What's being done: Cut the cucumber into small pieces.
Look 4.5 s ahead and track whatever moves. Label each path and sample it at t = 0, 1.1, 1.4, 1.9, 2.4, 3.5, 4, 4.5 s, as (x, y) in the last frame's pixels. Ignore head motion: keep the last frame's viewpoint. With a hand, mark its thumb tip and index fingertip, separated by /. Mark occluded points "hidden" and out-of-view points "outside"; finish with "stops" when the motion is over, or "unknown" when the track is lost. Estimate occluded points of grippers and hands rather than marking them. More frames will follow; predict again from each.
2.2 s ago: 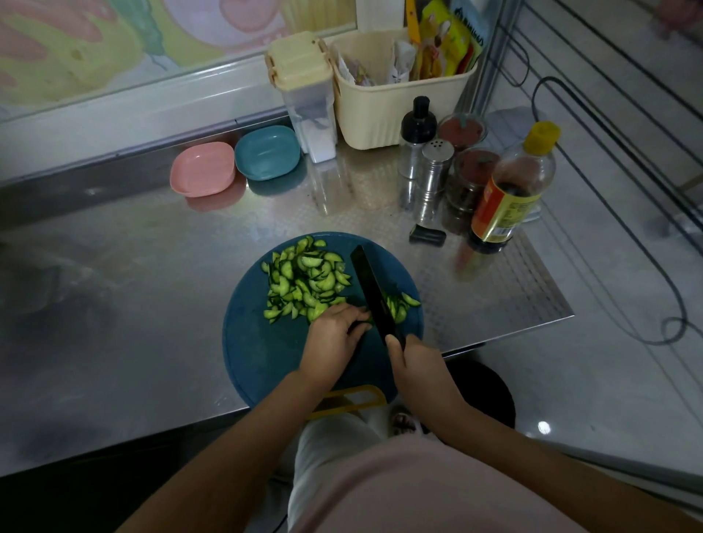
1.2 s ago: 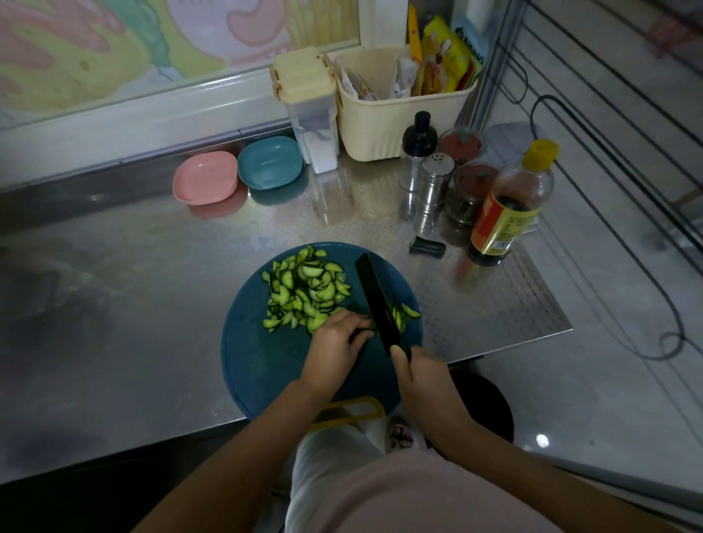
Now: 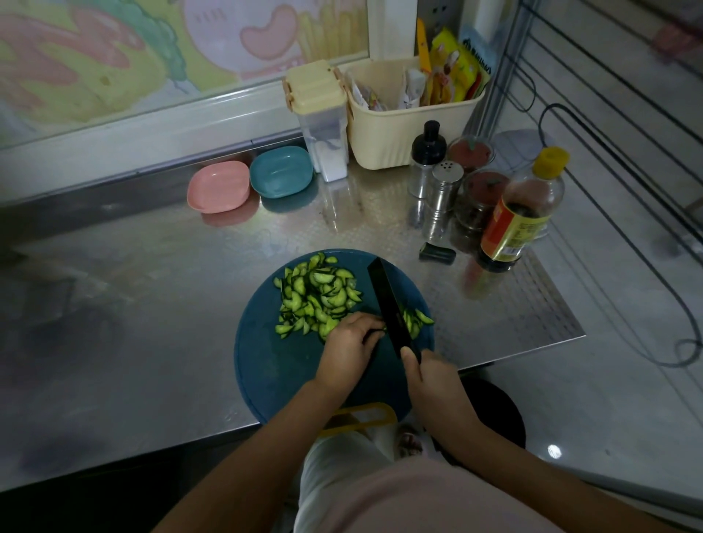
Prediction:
left hand: (379, 335)/(382, 326) (378, 330)/(380, 329) (376, 331)/(378, 332) (377, 331)/(378, 329) (372, 335)/(373, 338) (367, 334)/(368, 337) stops
right hand: (403, 348)/(413, 376) (402, 348)/(411, 373) (401, 349)/(410, 374) (399, 348)/(409, 371) (398, 351)/(410, 375) (395, 356)/(406, 378) (392, 350)/(400, 370) (392, 346)/(398, 365)

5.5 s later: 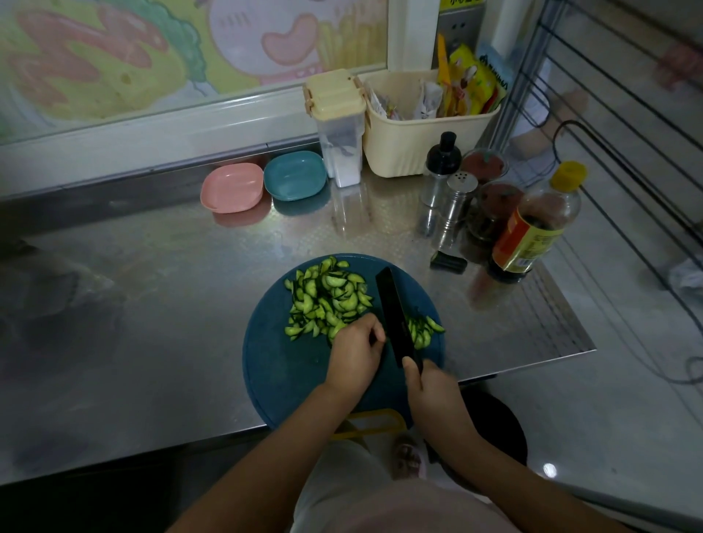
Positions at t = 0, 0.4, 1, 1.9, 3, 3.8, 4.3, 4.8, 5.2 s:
black kitchen knife: (397, 320) (395, 321) (389, 314) (390, 299) (426, 311) (432, 336) (403, 314) (396, 279) (384, 265)
pile of cucumber slices: (328, 298) (328, 298) (328, 298) (328, 298) (328, 298) (328, 298) (336, 309) stops
left hand: (372, 338)/(378, 341) (375, 337)/(379, 338) (367, 340)/(378, 340) (402, 360)/(402, 278) (362, 333)/(340, 291) (325, 342)/(287, 310) (292, 326)/(269, 301) (306, 273)/(292, 255) (290, 267)/(286, 251)
right hand: (406, 357)/(413, 383) (403, 358)/(410, 384) (400, 348)/(404, 368) (398, 320)/(409, 304) (464, 330)/(469, 326) (436, 370)/(446, 378) (409, 346)/(419, 356) (413, 300)/(428, 314) (407, 288)/(409, 290)

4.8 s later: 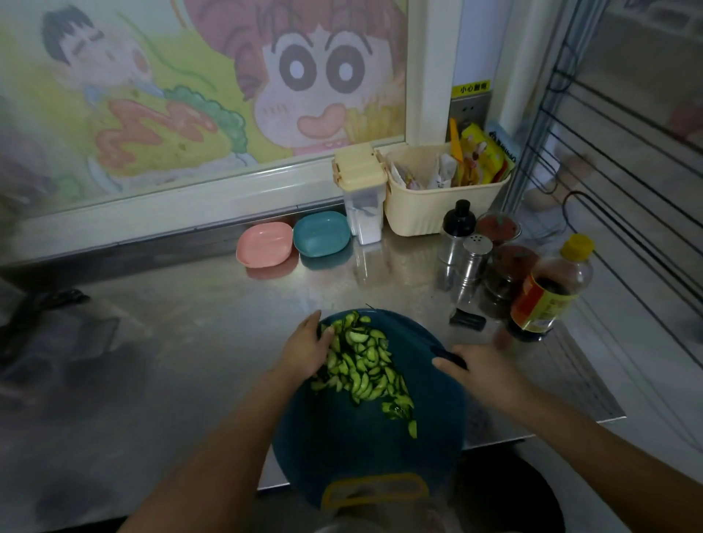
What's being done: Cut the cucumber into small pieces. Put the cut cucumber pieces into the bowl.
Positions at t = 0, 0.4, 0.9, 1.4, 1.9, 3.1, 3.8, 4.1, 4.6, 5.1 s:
black kitchen knife: (416, 339) (405, 324) (434, 332) (422, 323) (416, 309) (391, 278) (391, 278) (391, 278) (414, 292) (340, 296)
round blue cutting board with yellow handle: (369, 404) (369, 405) (371, 404) (360, 394) (357, 402) (246, 289) (257, 299) (269, 312) (282, 337) (279, 344)
small teal bowl: (322, 234) (322, 234) (322, 234) (322, 234) (322, 234) (317, 217) (331, 258) (344, 280) stops
pile of cucumber slices: (359, 360) (361, 362) (359, 358) (353, 349) (343, 356) (228, 259) (250, 267) (264, 276) (280, 298) (273, 307)
left hand: (331, 326)/(318, 308) (316, 320)/(313, 304) (299, 366)/(277, 376) (287, 346)/(285, 363) (270, 352)/(282, 384) (153, 266)/(181, 278) (170, 261)/(192, 277) (183, 270)/(204, 293) (208, 291)/(224, 311) (198, 302)/(213, 326)
right hand: (433, 357)/(447, 372) (427, 344)/(429, 345) (459, 375)/(470, 380) (440, 364)/(446, 372) (433, 346)/(445, 354) (337, 243)/(330, 230) (351, 313)/(354, 317) (370, 337)/(372, 333) (439, 342)/(444, 318) (376, 340)/(400, 351)

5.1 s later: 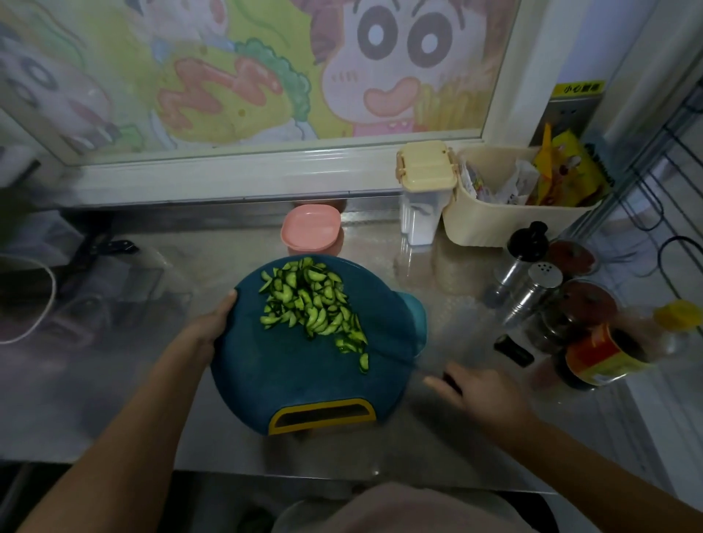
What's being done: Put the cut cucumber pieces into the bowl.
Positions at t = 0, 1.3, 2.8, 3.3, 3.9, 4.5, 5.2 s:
black kitchen knife: (409, 360) (418, 357) (365, 369) (401, 359) (410, 351) (395, 357) (401, 349)
round blue cutting board with yellow handle: (313, 342) (303, 358) (302, 355) (295, 358) (290, 362) (295, 366) (284, 373)
pile of cucumber slices: (310, 299) (298, 313) (299, 308) (295, 310) (293, 312) (297, 315) (290, 317)
left hand: (241, 290)/(252, 315) (232, 311)/(249, 335) (228, 305)/(249, 327) (227, 310)/(245, 331) (222, 307)/(239, 329) (230, 308)/(245, 329) (223, 307)/(234, 334)
right hand: (422, 380)/(442, 387) (434, 366)/(449, 365) (404, 409)/(408, 392) (422, 380)/(442, 384) (444, 372)/(456, 376) (419, 371)/(433, 371) (429, 365)/(441, 373)

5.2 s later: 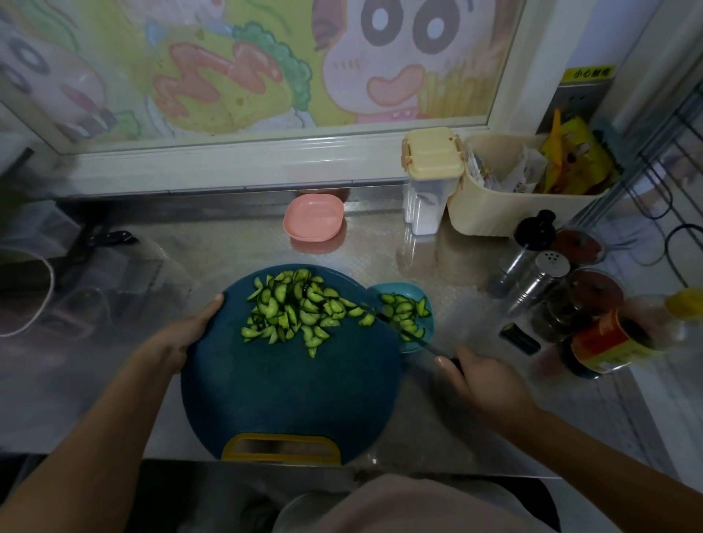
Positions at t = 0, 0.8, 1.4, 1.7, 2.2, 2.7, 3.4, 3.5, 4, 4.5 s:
black kitchen knife: (415, 339) (383, 348) (398, 374) (417, 366) (437, 344) (453, 338) (403, 246) (404, 249) (404, 270) (400, 298)
round blue cutting board with yellow handle: (290, 364) (316, 383) (317, 386) (311, 378) (304, 370) (302, 369) (335, 365) (335, 364) (330, 358) (323, 359)
pile of cucumber slices: (295, 308) (328, 319) (331, 322) (325, 319) (314, 312) (315, 310) (349, 305) (350, 304) (348, 301) (338, 301)
left hand: (227, 298)/(239, 325) (256, 301)/(260, 329) (257, 312)/(268, 336) (250, 304)/(262, 329) (238, 306)/(252, 327) (240, 297)/(256, 318) (275, 283)/(288, 307) (276, 282)/(289, 305) (275, 272)/(283, 298) (267, 278)/(278, 304)
right hand: (438, 354)/(448, 362) (409, 369)/(425, 367) (432, 388)/(448, 398) (469, 396)/(455, 367) (484, 368)/(476, 349) (507, 363)/(497, 362) (429, 247)/(454, 262) (429, 249)/(453, 265) (428, 272)/(450, 281) (438, 306)/(451, 323)

